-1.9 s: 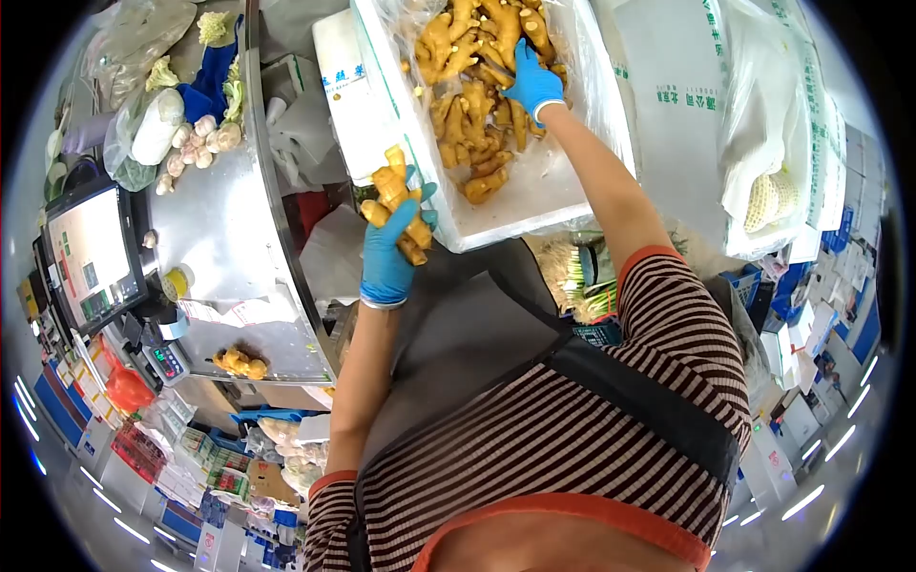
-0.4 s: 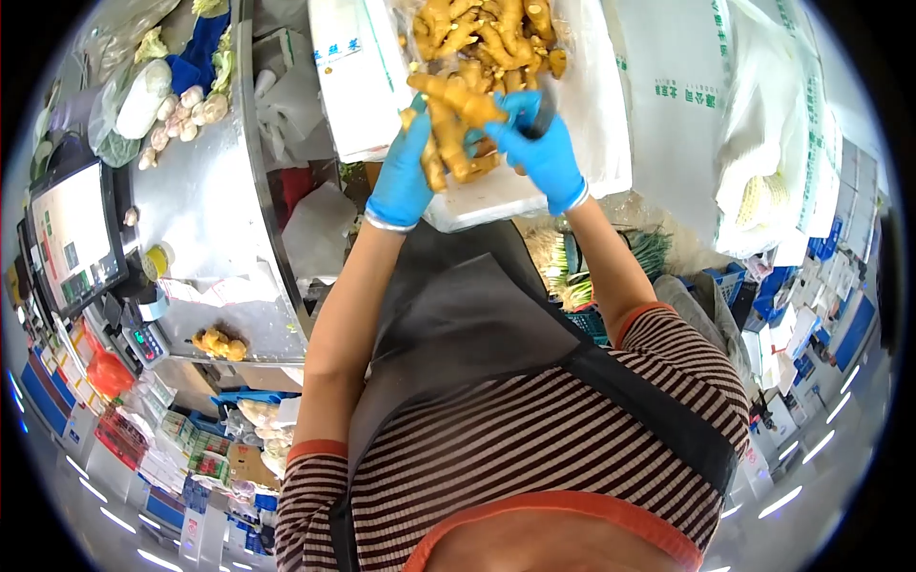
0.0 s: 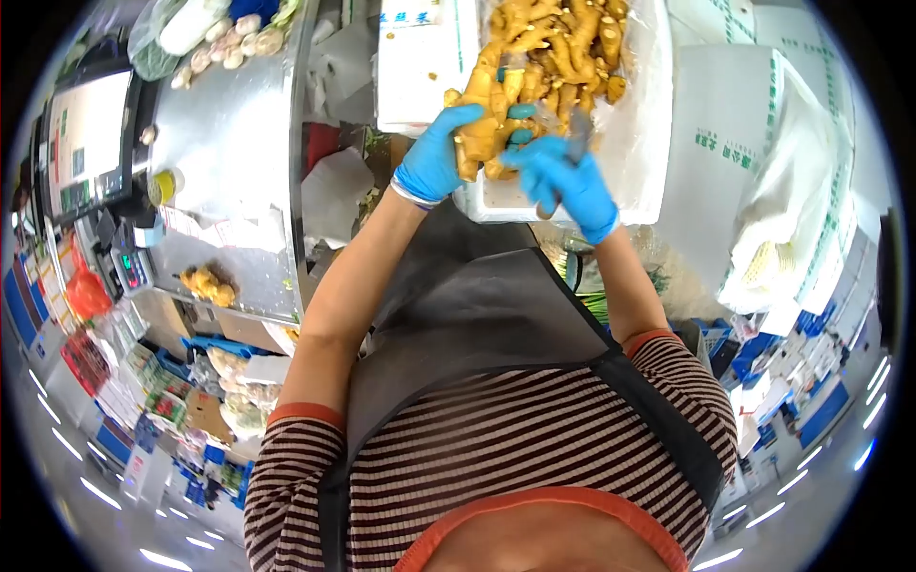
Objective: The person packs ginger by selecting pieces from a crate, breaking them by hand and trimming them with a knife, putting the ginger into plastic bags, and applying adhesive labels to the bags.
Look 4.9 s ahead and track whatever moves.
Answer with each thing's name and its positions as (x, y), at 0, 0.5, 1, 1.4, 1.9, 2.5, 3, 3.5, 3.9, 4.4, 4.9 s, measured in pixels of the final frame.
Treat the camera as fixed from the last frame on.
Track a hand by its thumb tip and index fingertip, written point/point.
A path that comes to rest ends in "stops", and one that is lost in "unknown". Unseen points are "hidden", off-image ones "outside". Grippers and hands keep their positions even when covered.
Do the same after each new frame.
small curved knife with wooden handle: (570, 157) (586, 150) (598, 145) (581, 149) (575, 162) (571, 150) (615, 143) (570, 99) (578, 110) (599, 147) (612, 115)
bunch of ginger pieces: (484, 112) (365, 199) (408, 191) (481, 189) (480, 171) (482, 153) (514, 166) (503, 185) (479, 187) (489, 193) (535, 165)
knobby ginger chunk: hidden (516, 168) (554, 119) (550, 151) (518, 139) (535, 147) (553, 175) (524, 196) (505, 194) (512, 198) hidden
left hand: (477, 112)/(511, 95) (345, 210)/(386, 165) (397, 198)/(432, 160) (488, 226)/(502, 144) (483, 169)/(509, 150) (441, 137)/(502, 113) (491, 167)/(527, 143) (503, 185)/(519, 168) (479, 188)/(494, 165) (493, 197)/(507, 175) (544, 171)/(557, 153)
right hand: (531, 152)/(518, 159) (530, 173)/(526, 156) (572, 141)/(575, 153) (558, 179)/(553, 156) (545, 133)/(541, 124) (561, 140)/(549, 114) (603, 114)/(595, 115) (551, 113)/(561, 100) (564, 118)/(564, 107) (585, 110)/(565, 111) (611, 63)/(618, 52)

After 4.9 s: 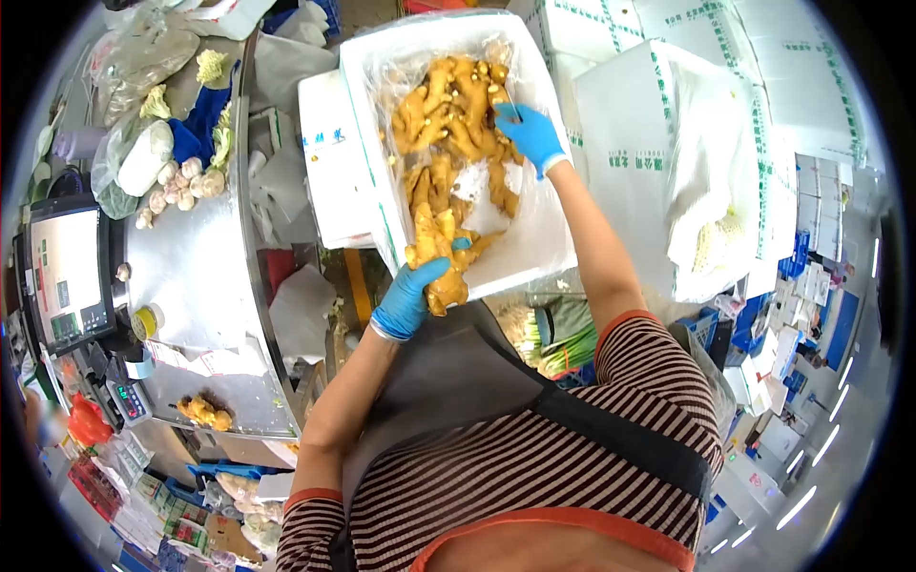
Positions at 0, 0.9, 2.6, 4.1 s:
small curved knife with wooden handle: (508, 179) (509, 117) hidden hidden
left hand: (443, 260)/(456, 238) (437, 255)/(454, 242) (273, 79)/(259, 54) (416, 218)/(418, 194)
right hand: (493, 131)/(499, 116) (494, 138)/(487, 129) outside (417, 105)/(417, 91)

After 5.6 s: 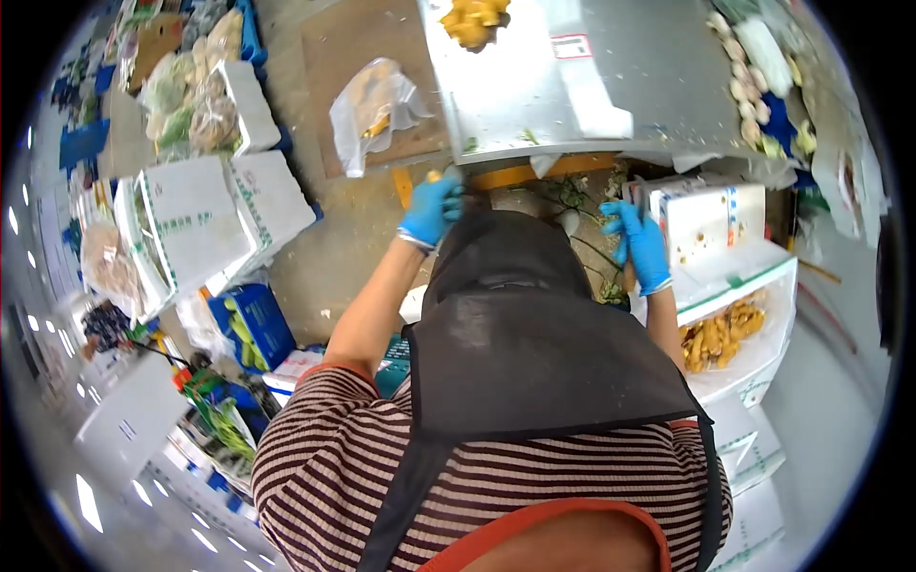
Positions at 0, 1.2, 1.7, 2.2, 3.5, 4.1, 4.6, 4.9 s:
small curved knife with wooden handle: (628, 260) (644, 88) stops
translucent plastic bag with ginger pieces: (375, 112) (375, 112) (313, 95) (346, 92) (502, 77) (505, 57) (523, 71) (523, 71)
white label backing strip: (580, 71) (580, 71) (580, 71) (580, 71) (580, 71) (580, 71) (565, 35) (565, 40)
left hand: (454, 182)/(453, 189) (338, 156)/(304, 158) (292, 93)/(306, 93) (243, 137)/(293, 88) (469, 80)/(477, 87) (523, 61)/(527, 49) outside outside
right hand: (624, 204)/(607, 211) (646, 77)/(661, 66) (426, 48)/(433, 19) (433, 62)/(449, 12) (539, 52)/(542, 61) (534, 50)/(535, 45) (569, 15)/(570, 20) (570, 3)/(580, 7)

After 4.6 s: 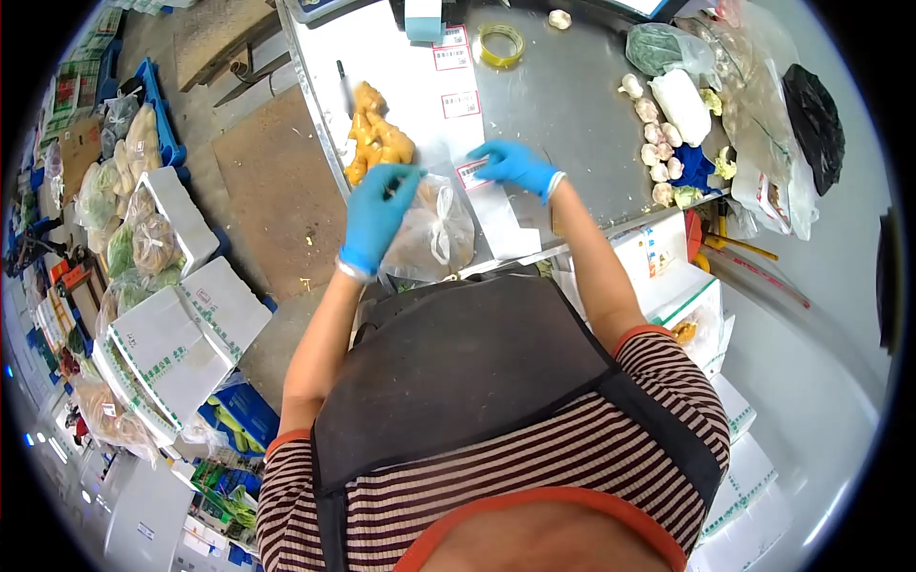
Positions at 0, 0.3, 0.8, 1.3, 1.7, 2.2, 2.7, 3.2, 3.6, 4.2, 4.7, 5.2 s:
translucent plastic bag with ginger pieces: (428, 232) (428, 232) (428, 232) (428, 232) (412, 230) (416, 263) (227, 389) (101, 449) (99, 424) (99, 417) hidden hidden
red-bordered adhesive label: (459, 104) (459, 104) (479, 116) (574, 77) (415, 216) (302, 302) (208, 389) (99, 453) (98, 430) hidden hidden hidden
left hand: (423, 185)/(419, 179) (456, 126)/(428, 123) (473, 136)/(472, 128) (438, 170)/(419, 143) (443, 273)/(462, 253) (406, 262)/(411, 262) (175, 420)/(184, 418) (94, 477)/(91, 473) (115, 427)/(104, 441) (98, 410)/(88, 416) (309, 285)/(308, 265) (405, 259)/(410, 263)
right hand: (470, 168)/(473, 157) (471, 123)/(482, 117) (483, 122)/(484, 105) (573, 82)/(571, 82) (429, 231)/(417, 226) (406, 246)/(381, 243) (234, 387)/(207, 363) (204, 378)/(194, 358) (213, 372)/(206, 353) (267, 364)/(268, 339) (441, 324)/(444, 311) (489, 278)/(487, 277)

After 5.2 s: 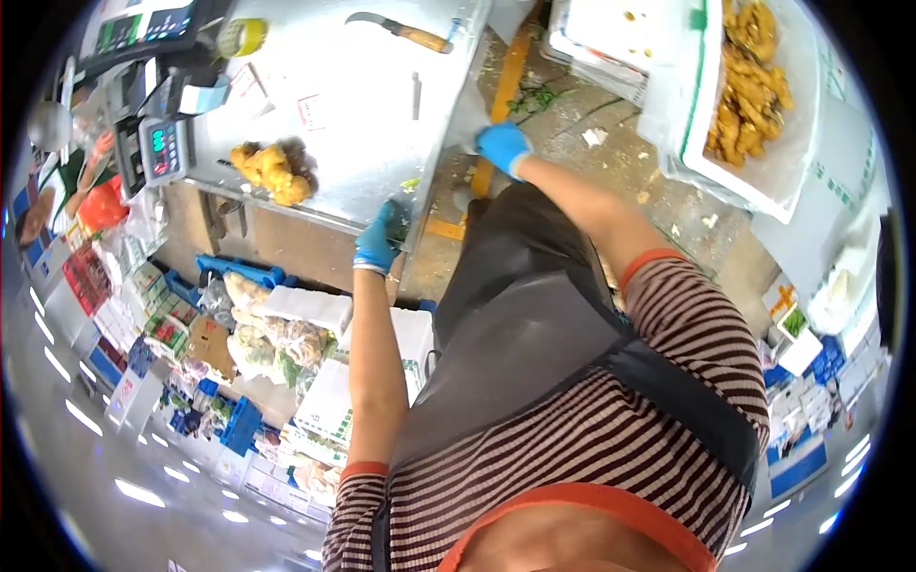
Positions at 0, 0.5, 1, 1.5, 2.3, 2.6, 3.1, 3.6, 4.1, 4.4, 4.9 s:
thin translucent plastic bag: (469, 126) (575, 203) (414, 290) (483, 224) (743, 128) (742, 126) (743, 121) (742, 108) (712, 104) (775, 111) (775, 136)
large branching ginger root: hidden hidden hidden hidden (739, 123) (739, 123) (739, 123) (742, 131) (774, 128) (812, 82) (768, 77)
broad ginger cluster: hidden hidden hidden (808, 230) (745, 83) (769, 118) (764, 46) (756, 21) stops
left hand: (384, 206)/(399, 202) (386, 219)/(387, 211) (418, 263)/(427, 246) (387, 212)/(362, 198) (729, 136)/(739, 75) (741, 124)/(744, 76) (738, 106)/(735, 52) (728, 87)/(731, 32) (696, 73)/(690, 34) (755, 66)/(743, 38) (779, 66)/(762, 54)
right hand: (485, 144)/(486, 143) (579, 192)/(585, 188) (446, 304)/(467, 285) (591, 195)/(576, 197) (766, 101)/(764, 98) (781, 112)/(777, 123) (783, 60)/(769, 57) (749, 97)/(758, 82) (798, 143)/(798, 124) (835, 99)/(821, 98) (785, 104)/(789, 101)

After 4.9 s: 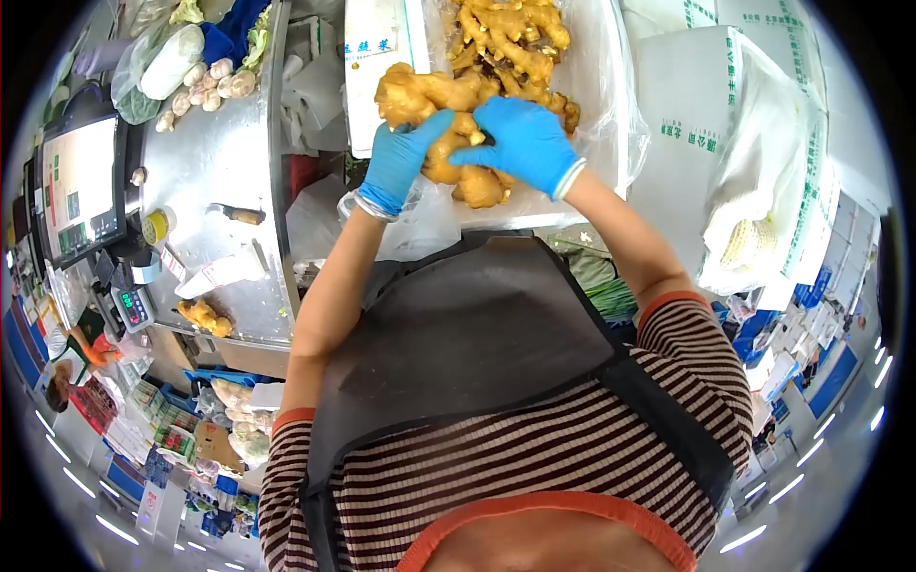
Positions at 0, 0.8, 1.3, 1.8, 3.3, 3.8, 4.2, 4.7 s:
thin translucent plastic bag: (412, 222) (409, 215) (326, 326) (257, 403) (274, 376) (270, 366) stops
large branching ginger root: (447, 129) (387, 125) (321, 216) (241, 305) (285, 336) stops
left hand: (440, 114)/(436, 106) (363, 123)/(352, 116) (293, 246)/(294, 220) (241, 426)/(239, 421) (292, 400)/(291, 401) (298, 381)/(305, 382) (309, 371)/(327, 372) (294, 372)/(298, 369)
right hand: (462, 150)/(492, 128) (465, 124)/(465, 129) (356, 221)/(331, 171) (243, 331)/(262, 345) (289, 357)/(292, 351) (273, 385)/(281, 384) (246, 363)/(257, 358) (243, 373)/(252, 366)

